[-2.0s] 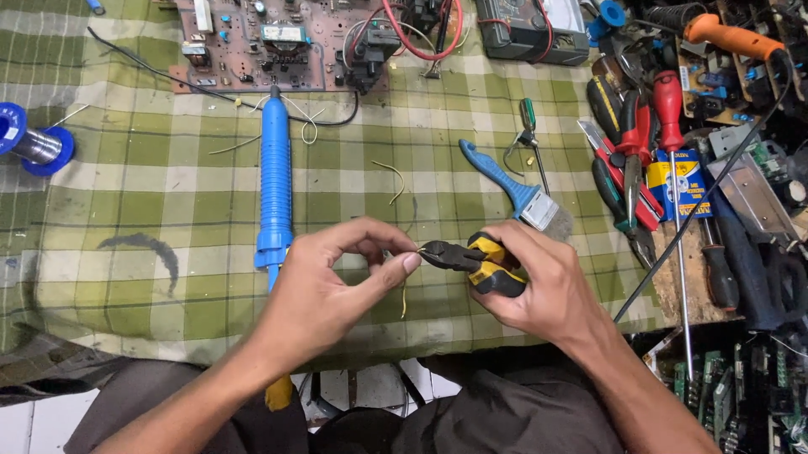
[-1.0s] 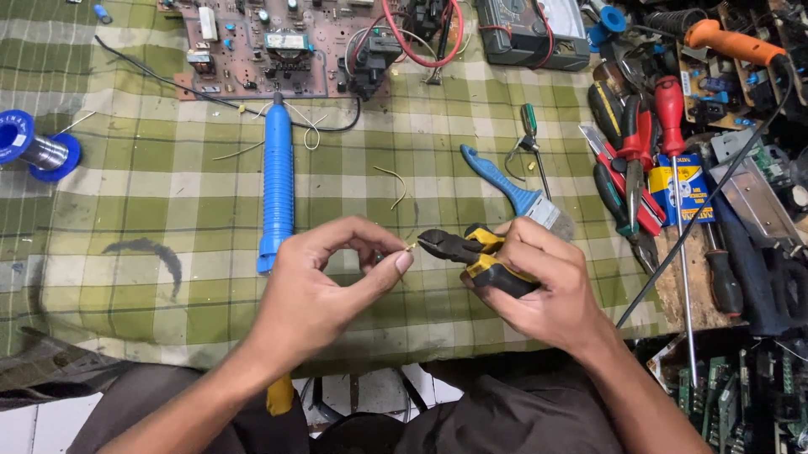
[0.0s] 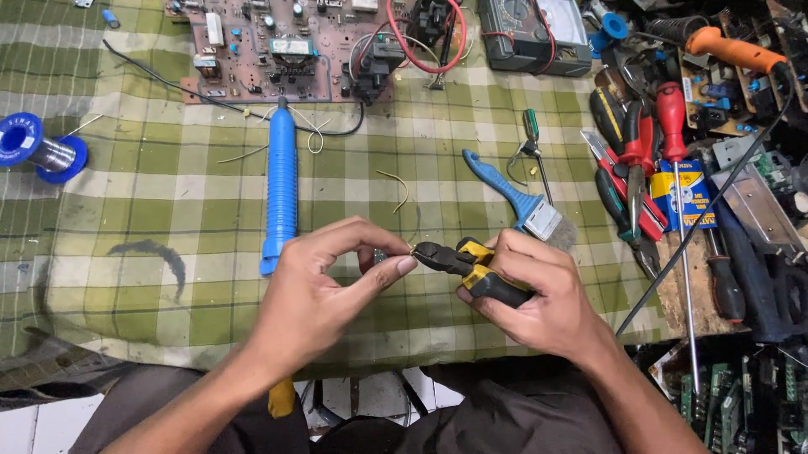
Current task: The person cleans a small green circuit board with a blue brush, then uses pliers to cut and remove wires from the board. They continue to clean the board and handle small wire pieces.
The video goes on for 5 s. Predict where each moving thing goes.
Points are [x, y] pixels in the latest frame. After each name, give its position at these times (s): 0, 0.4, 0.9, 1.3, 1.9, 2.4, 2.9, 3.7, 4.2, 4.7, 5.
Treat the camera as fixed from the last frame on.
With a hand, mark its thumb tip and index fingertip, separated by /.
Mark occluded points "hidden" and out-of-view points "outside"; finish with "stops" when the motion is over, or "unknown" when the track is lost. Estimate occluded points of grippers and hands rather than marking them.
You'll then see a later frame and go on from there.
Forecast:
yellow and black cutting pliers: [470, 266] [473, 271] [480, 273] [476, 269] [471, 263] [464, 267] [470, 260] [456, 291] [517, 223] [498, 234] [472, 240]
short yellow wire: [412, 250] [416, 255] [421, 264] [416, 256] [416, 252] [409, 250] [410, 244] [389, 266] [402, 263] [415, 261] [416, 262]
left hand: [408, 266]/[410, 257] [412, 274]/[413, 259] [421, 276]/[417, 272] [415, 269]/[411, 263] [412, 263]/[410, 261] [406, 262]/[402, 270] [403, 256]/[405, 257] [404, 276]/[388, 283] [401, 270]/[389, 278] [409, 273]/[409, 273] [408, 273]/[406, 279]
right hand: [459, 287]/[483, 292] [485, 288]/[513, 286] [482, 292]/[481, 262] [479, 290]/[485, 249] [460, 289]/[481, 288] [456, 289]/[488, 294] [478, 268]/[506, 284] [449, 319]/[482, 326] [498, 261]/[498, 262] [486, 262]/[523, 278] [472, 275]/[491, 258]

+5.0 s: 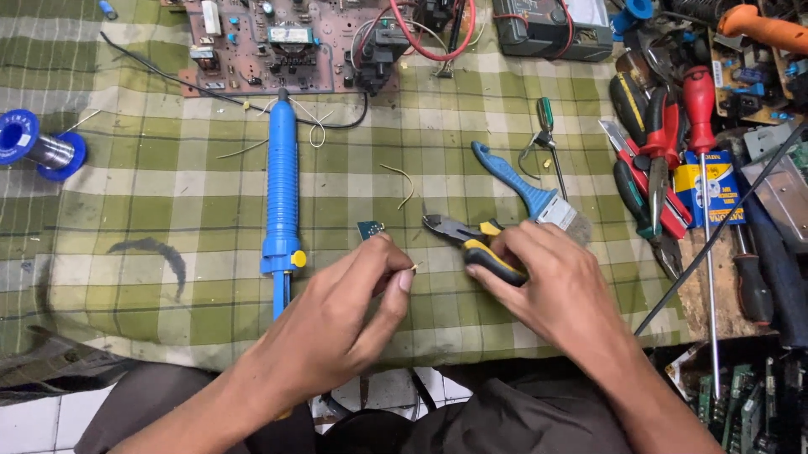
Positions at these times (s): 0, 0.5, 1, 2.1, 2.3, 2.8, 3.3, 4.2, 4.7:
yellow and black cutting pliers: [477, 240] [479, 237] [479, 237] [499, 238] [514, 234] [502, 247] stops
short yellow wire: [414, 267] [442, 303] [457, 304] [422, 267] stops
left hand: [405, 279]/[404, 284] [438, 306]/[429, 321] [433, 304]/[429, 315] [400, 261]/[392, 279] [399, 262]/[392, 279] [398, 267]/[392, 276] [403, 272]/[397, 278] [396, 272]/[386, 282] [401, 274]/[398, 280]
right hand: [478, 276]/[498, 258] [460, 306]/[455, 292] [462, 304]/[466, 303] [507, 264]/[514, 243] [528, 250]/[532, 239] [524, 250]/[523, 231] [430, 232]/[429, 205] [510, 177]/[500, 168] [555, 171]/[558, 158]

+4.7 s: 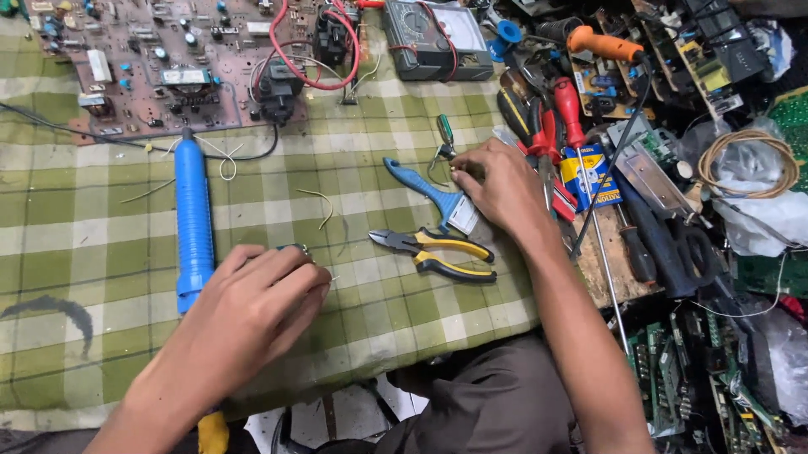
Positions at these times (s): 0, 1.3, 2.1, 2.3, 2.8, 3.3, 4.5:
short yellow wire: [335, 279] [329, 277] [349, 289] [354, 295] [357, 301] [337, 299] [331, 294]
small yellow insulation sleeve: [453, 169] [441, 255] [406, 260] [397, 261] [377, 264] stops
left hand: [316, 285]/[313, 291] [310, 285]/[303, 294] [336, 301]/[335, 294] [340, 308]/[343, 301] [343, 304]/[342, 305] [366, 327]/[345, 279] [316, 294]/[314, 311]
right hand: [457, 176]/[457, 164] [440, 243]/[433, 246] [388, 274]/[386, 256] [379, 283]/[375, 260] [365, 299]/[368, 293] [367, 285]/[372, 280] [373, 306]/[371, 286]

